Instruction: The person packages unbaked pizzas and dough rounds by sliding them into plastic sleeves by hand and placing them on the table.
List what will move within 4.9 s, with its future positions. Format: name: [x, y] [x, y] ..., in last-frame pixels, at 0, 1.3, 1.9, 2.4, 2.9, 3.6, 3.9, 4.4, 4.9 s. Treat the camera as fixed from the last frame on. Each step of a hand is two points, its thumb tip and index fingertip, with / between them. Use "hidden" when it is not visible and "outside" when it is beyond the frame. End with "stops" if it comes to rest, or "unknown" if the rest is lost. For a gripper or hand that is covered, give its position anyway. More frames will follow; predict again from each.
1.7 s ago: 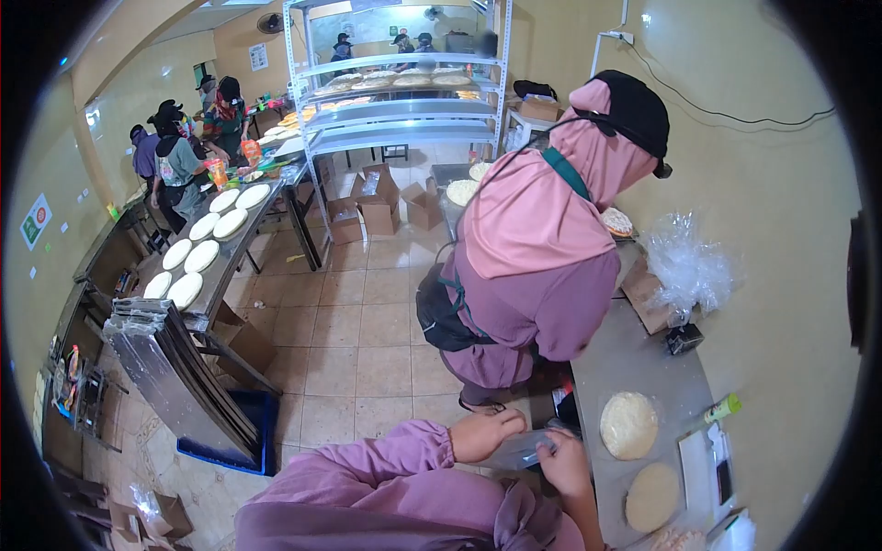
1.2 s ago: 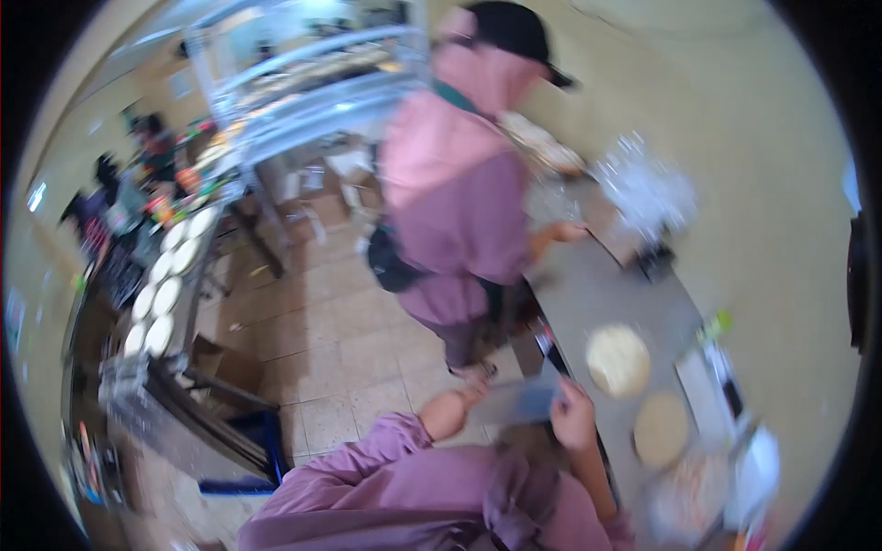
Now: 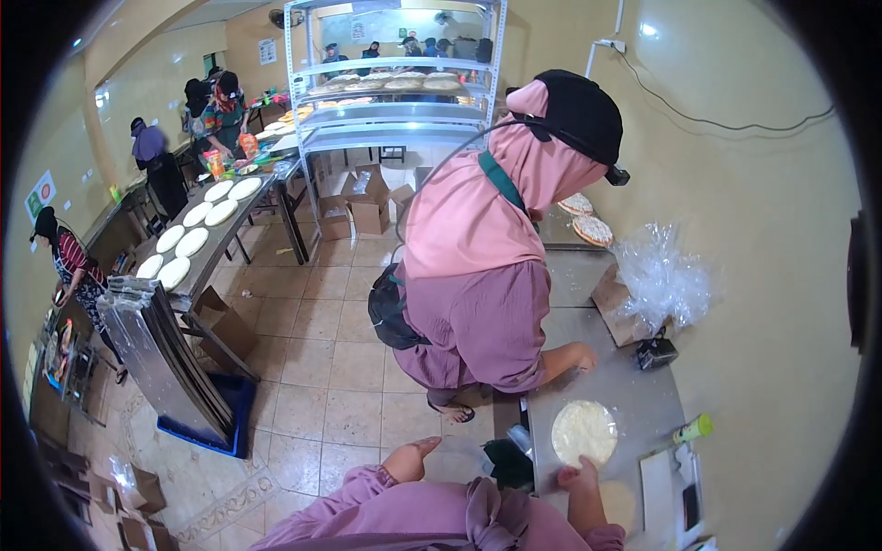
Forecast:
film-wrapped cheese pizza: [584, 434] [570, 452] [575, 445] [617, 437] [623, 465] [629, 533] [570, 526] [564, 513] [566, 526]
translucent plastic sleeve: [458, 461] [445, 454] [439, 447] [458, 447] [502, 439] [607, 447] [613, 458] [605, 457] [597, 485]
left hand: [416, 463]/[441, 438] [397, 448]/[427, 427] [387, 444]/[419, 422] [415, 441]/[447, 419] [464, 429]/[499, 397] [598, 423]/[629, 403] [604, 440]/[636, 433] [557, 459]/[588, 471] [564, 474]/[574, 472]
right hand: [582, 455]/[573, 466] [580, 482]/[581, 472] [588, 464]/[588, 450] [639, 469]/[638, 445] [652, 470]/[647, 448] [657, 546]/[659, 522] [607, 536]/[605, 515] [594, 526]/[595, 502] outside/[600, 530]

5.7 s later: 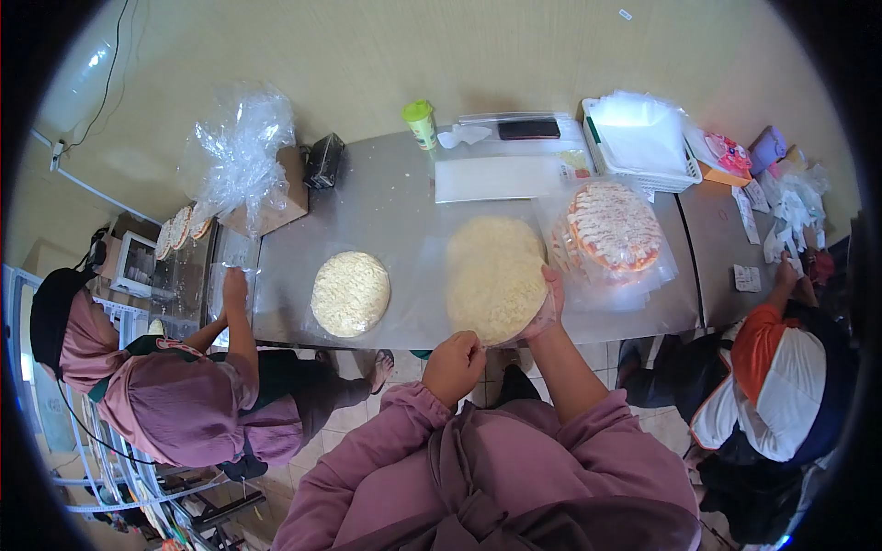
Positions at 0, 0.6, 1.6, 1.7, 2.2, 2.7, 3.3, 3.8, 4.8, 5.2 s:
film-wrapped cheese pizza: [496, 291] [439, 325] [493, 260] stops
translucent plastic sleeve: [485, 275] [433, 322] [492, 263] stops
translucent plastic sleeve: hidden hidden hidden hidden [643, 127] [527, 226] [489, 327] [396, 424] [400, 403] [387, 414]
left hand: [481, 353]/[476, 351] [479, 385]/[473, 383] [486, 297]/[459, 266] [482, 295]/[456, 265] [443, 312]/[426, 294] [479, 279]/[464, 235] [434, 357]/[431, 361] [405, 439]/[389, 435] [380, 446]/[368, 413] [380, 462]/[362, 431]
right hand: [550, 266]/[513, 250] [462, 317]/[451, 312] [633, 194]/[628, 186] [633, 163]/[632, 156] [633, 157]/[635, 159] [598, 251]/[600, 250] [600, 298]/[595, 284] [387, 411]/[397, 398] [395, 328]/[387, 323] [368, 292]/[375, 293]

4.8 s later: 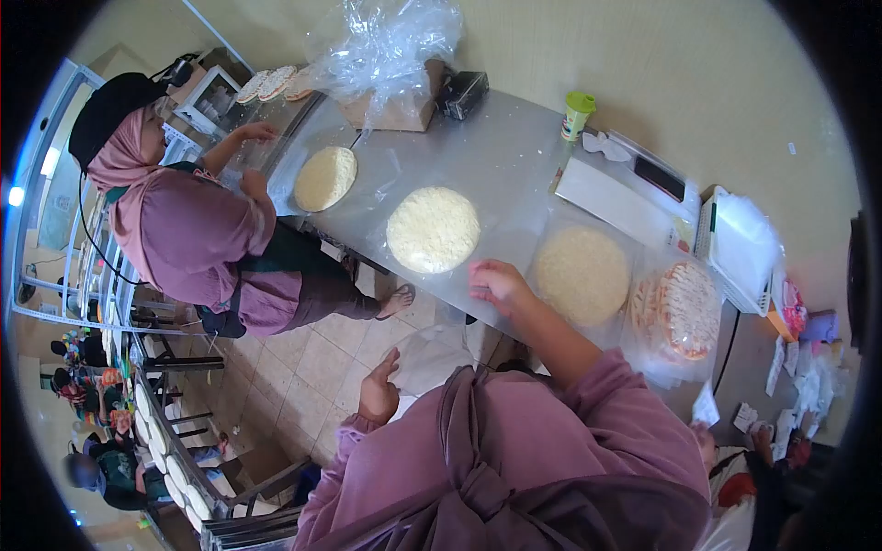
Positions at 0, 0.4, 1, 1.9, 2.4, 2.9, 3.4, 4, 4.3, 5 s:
film-wrapped cheese pizza: [433, 230] [432, 228] [442, 233] [615, 370] [620, 350] [624, 332] [607, 304] [587, 297] [600, 274] [589, 271]
translucent plastic sleeve: [433, 358] [413, 362] [387, 373] [574, 282] [600, 267] [609, 287] [601, 294] [579, 290] [592, 274] [587, 275]
left hand: [392, 388]/[398, 353] [382, 404]/[380, 367] [347, 415]/[345, 373] [522, 254]/[558, 217] [559, 268]/[608, 253] [573, 294]/[581, 285] [580, 351]/[573, 346] [555, 370]/[556, 364] [538, 320]/[544, 308] [528, 316]/[530, 312]
right hand: [469, 288]/[462, 278] [456, 238]/[458, 241] [459, 238]/[455, 223] [664, 369]/[645, 336] unknown

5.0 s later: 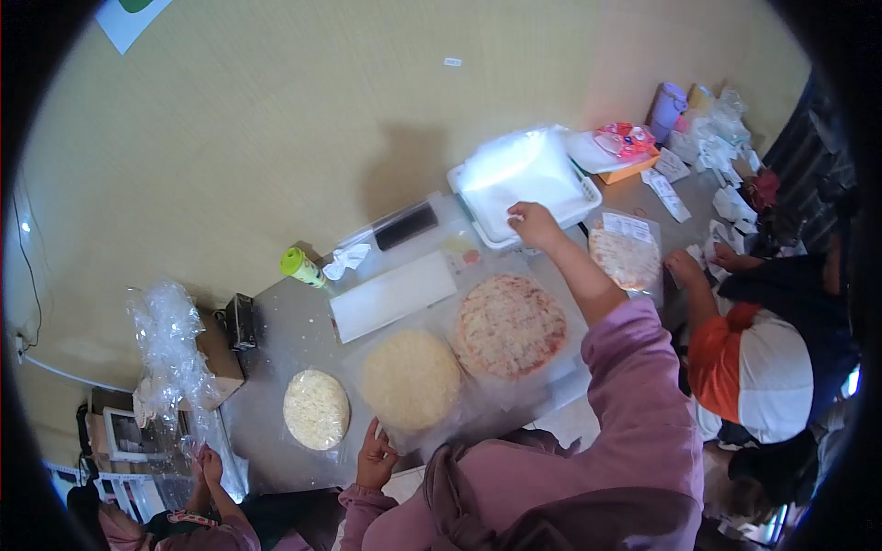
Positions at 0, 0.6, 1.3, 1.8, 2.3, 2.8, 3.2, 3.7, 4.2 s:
translucent plastic sleeve: [517, 176] [514, 170] [442, 486] [378, 535] outside outside [365, 550] outside outside
film-wrapped cheese pizza: [317, 409] [317, 409] [317, 409] [317, 409] [317, 409] [317, 409] [317, 409] [317, 409] [321, 436]
left hand: [398, 455]/[393, 454] [406, 411]/[380, 381] [390, 476]/[393, 435] [373, 544]/[367, 543] outside outside/[355, 550] outside/[361, 533] outside/[369, 549] outside
right hand: [509, 224]/[510, 217] [519, 198]/[522, 203] [489, 437]/[460, 438] [441, 477]/[437, 457] [378, 540]/[380, 534] [380, 538]/[359, 534] [362, 515]/[348, 512] [342, 442]/[347, 440] [341, 461]/[346, 463]

